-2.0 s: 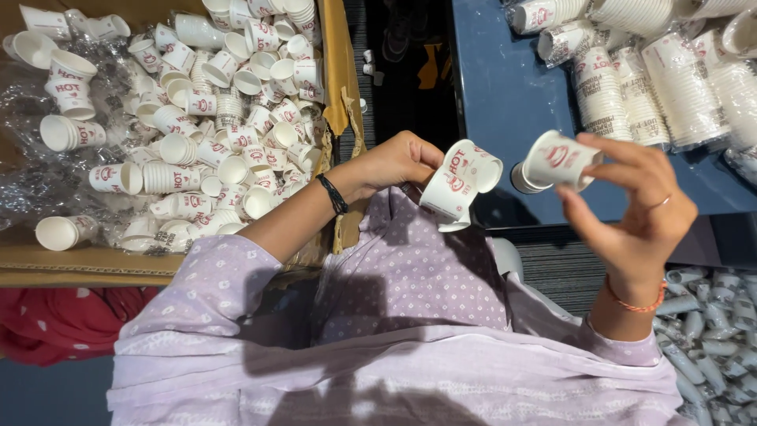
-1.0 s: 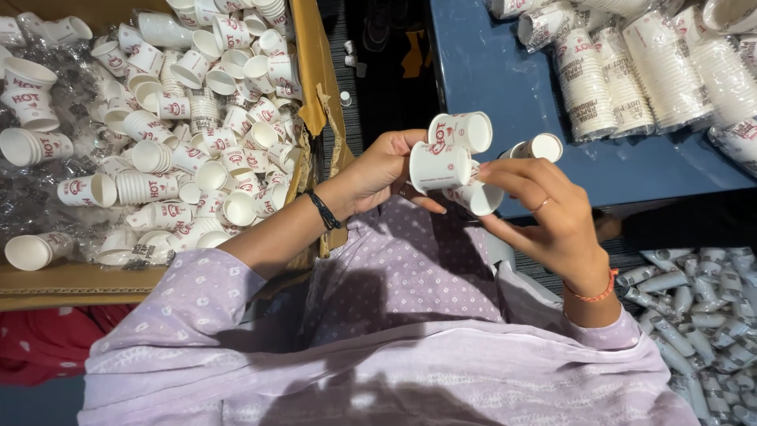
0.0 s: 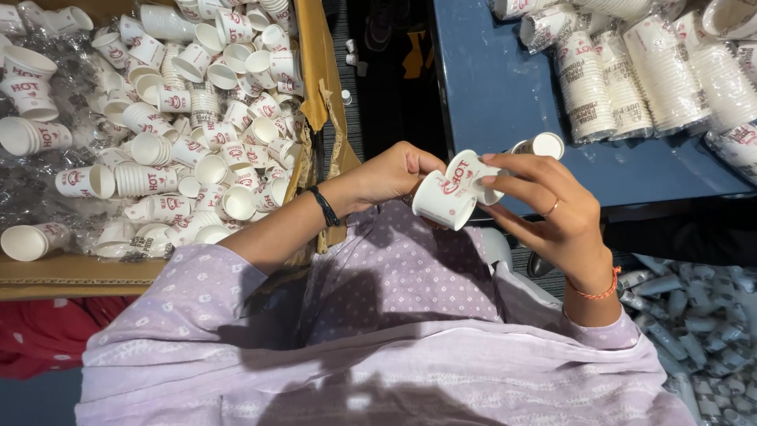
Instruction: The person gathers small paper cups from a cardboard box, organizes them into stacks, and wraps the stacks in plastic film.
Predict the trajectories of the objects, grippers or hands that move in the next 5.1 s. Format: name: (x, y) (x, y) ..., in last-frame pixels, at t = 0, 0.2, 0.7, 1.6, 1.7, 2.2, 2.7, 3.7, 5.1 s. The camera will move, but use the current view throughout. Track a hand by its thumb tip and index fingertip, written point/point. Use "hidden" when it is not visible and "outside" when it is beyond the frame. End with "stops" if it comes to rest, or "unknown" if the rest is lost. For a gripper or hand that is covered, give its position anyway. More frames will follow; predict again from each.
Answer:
white printed paper cup: (477, 178) (549, 143) (541, 153) hidden hidden hidden hidden hidden hidden
white printed paper cup: (444, 201) (445, 173) (444, 179) (554, 147) (556, 145) (527, 159) (527, 159) (527, 159) hidden
bunch of nested paper cups: hidden hidden hidden hidden hidden hidden hidden (260, 19) (459, 101)
left hand: (447, 190)/(460, 185) (443, 173)/(466, 156) (440, 171)/(446, 164) (445, 190)/(458, 154) (443, 189)/(458, 151) (444, 183)/(461, 162) outside (252, 30)/(256, 25) (440, 106)/(448, 108)
right hand: (481, 209)/(490, 178) (542, 167)/(563, 137) (552, 153)/(573, 122) (547, 160)/(571, 121) (544, 159)/(567, 124) (534, 164)/(557, 126) (578, 165)/(608, 136) (595, 165)/(624, 136) (564, 154)/(601, 117)

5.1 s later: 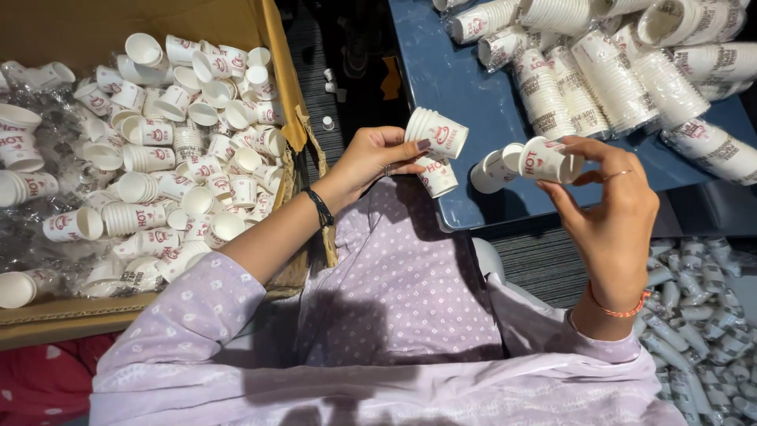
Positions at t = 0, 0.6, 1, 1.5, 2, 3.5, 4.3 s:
bunch of nested paper cups: (435, 135) (462, 176) (450, 157) (457, 156) (453, 141) (453, 142) (465, 174)
left hand: (417, 141)/(426, 142) (442, 182)/(450, 183) (433, 165)/(441, 167) (437, 169)/(445, 169) (436, 164)/(445, 158) (430, 158)/(442, 157) (443, 189)/(453, 181)
right hand: (539, 181)/(569, 146) (472, 206)/(491, 169) (532, 184)/(538, 159) (512, 182)/(524, 156) (477, 205)/(485, 175) (538, 173)/(552, 157) (472, 200)/(486, 171)

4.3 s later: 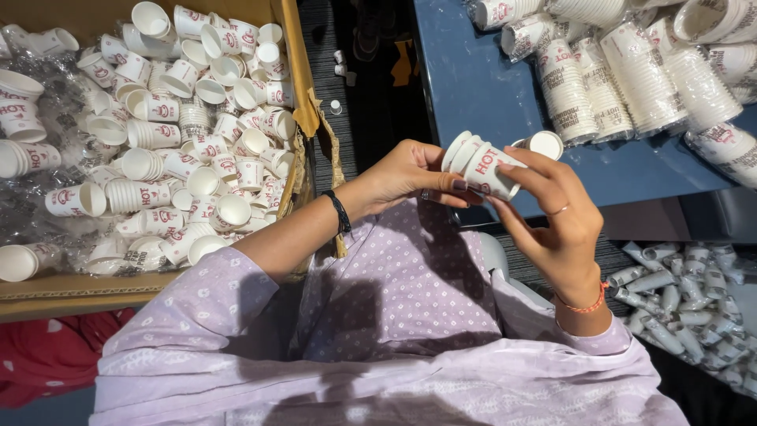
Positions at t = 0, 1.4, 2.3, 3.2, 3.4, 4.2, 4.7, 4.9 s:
bunch of nested paper cups: (480, 166) (479, 162) (564, 152) (542, 163) stops
left hand: (461, 180)/(471, 173) (459, 166)/(469, 170) (464, 166)/(477, 180) (339, 38)/(346, 44) (266, 80)/(260, 74) (257, 121)/(245, 115) (272, 128)/(275, 126) (286, 138)/(286, 134)
right hand: (493, 194)/(512, 165) (559, 172)/(575, 140) (528, 162)/(578, 138) (369, 203)/(371, 184) (381, 205)/(380, 200) (386, 203)/(385, 202) (386, 205)/(387, 204) (387, 212)/(387, 208)

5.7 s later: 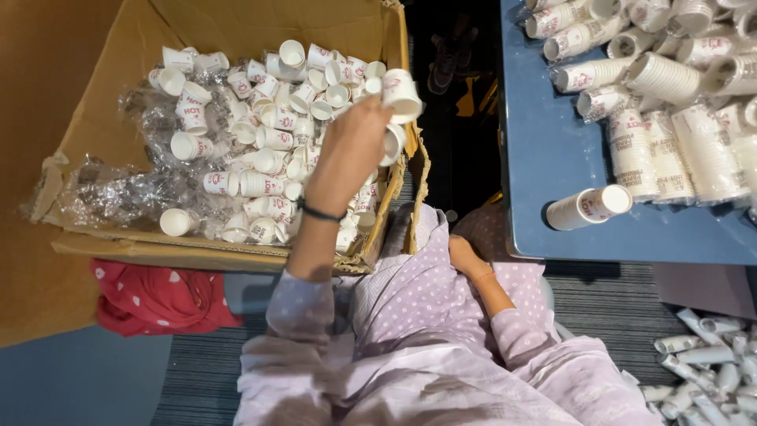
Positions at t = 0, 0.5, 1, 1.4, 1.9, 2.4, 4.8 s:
handful of paper cups: (396, 109) (523, 266) (559, 290) (568, 309) (582, 293) (702, 297) hidden
left hand: (376, 130)/(386, 120) (504, 283)/(513, 273) (543, 315)/(554, 285) (542, 333)/(554, 315) (594, 303)/(599, 256) (661, 230)/(669, 192) (101, 198)/(75, 215)
right hand: (441, 249)/(442, 246) (524, 302)/(505, 266) (564, 321)/(549, 276) (583, 324)/(559, 294) (588, 312)/(570, 289) (720, 306)/(705, 276) (648, 264)/(665, 233)

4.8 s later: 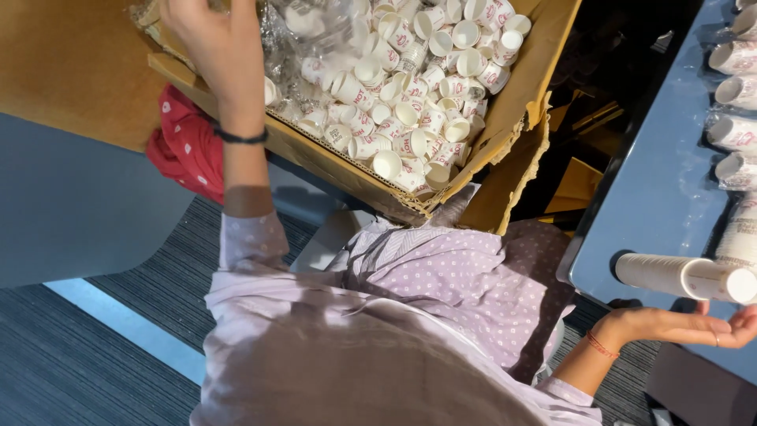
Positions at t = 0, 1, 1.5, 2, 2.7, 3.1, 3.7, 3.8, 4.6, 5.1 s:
stack of paper cups: (680, 277) (680, 277) (680, 277) (680, 277) (680, 277) (680, 277) (699, 280) (706, 277) (688, 265) (683, 245)
clear plastic sleeve: (310, 35) (647, 241) (687, 424) outside (725, 266) outside (719, 281) (728, 278) (696, 266) (691, 246)
left hand: outside (595, 214)/(573, 199) (628, 266)/(643, 284) (744, 262)/(748, 262) (657, 245)/(657, 243) (718, 251)/outside (659, 282)/(689, 255) (663, 284)/(691, 256) (651, 311)/(659, 291) (624, 311)/(668, 301)
right hand: (718, 333)/(756, 314) (656, 315)/(693, 318) (650, 323)/(651, 313) outside (706, 283)/(702, 281) (753, 332)/outside (644, 285)/(695, 281) (652, 284)/(711, 273) (680, 310)/(681, 323) (642, 305)/(677, 293)

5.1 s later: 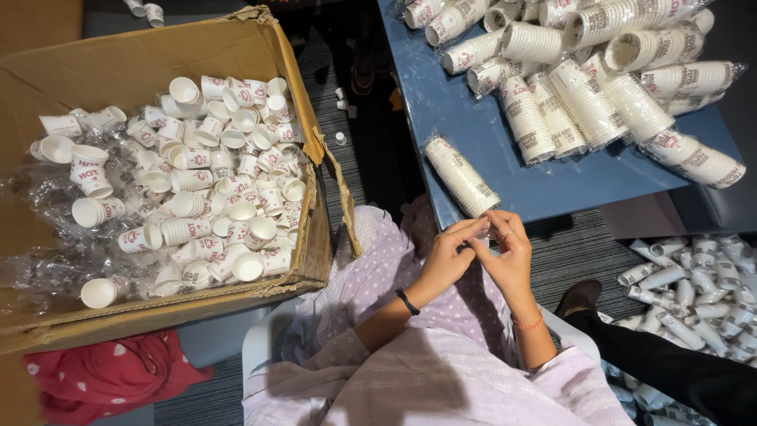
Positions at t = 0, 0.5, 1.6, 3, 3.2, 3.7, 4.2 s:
stack of paper cups: (460, 178) (451, 182) (459, 179) (644, 34) outside hidden hidden
clear plastic sleeve: (460, 178) (451, 182) (459, 176) (644, 34) outside hidden hidden
left hand: (471, 248)/(486, 219) (460, 236)/(471, 198) (470, 217)/(468, 205) (457, 245)/(441, 211) (458, 251)/(447, 217) (391, 293)/(393, 279) (215, 247)/(191, 232)
right hand: (476, 235)/(485, 211) (471, 233)/(463, 230) (470, 222)/(477, 212) (610, 82)/(637, 77) (599, 37)/(634, 22) (459, 198)/(458, 194) (455, 201)/(455, 201)

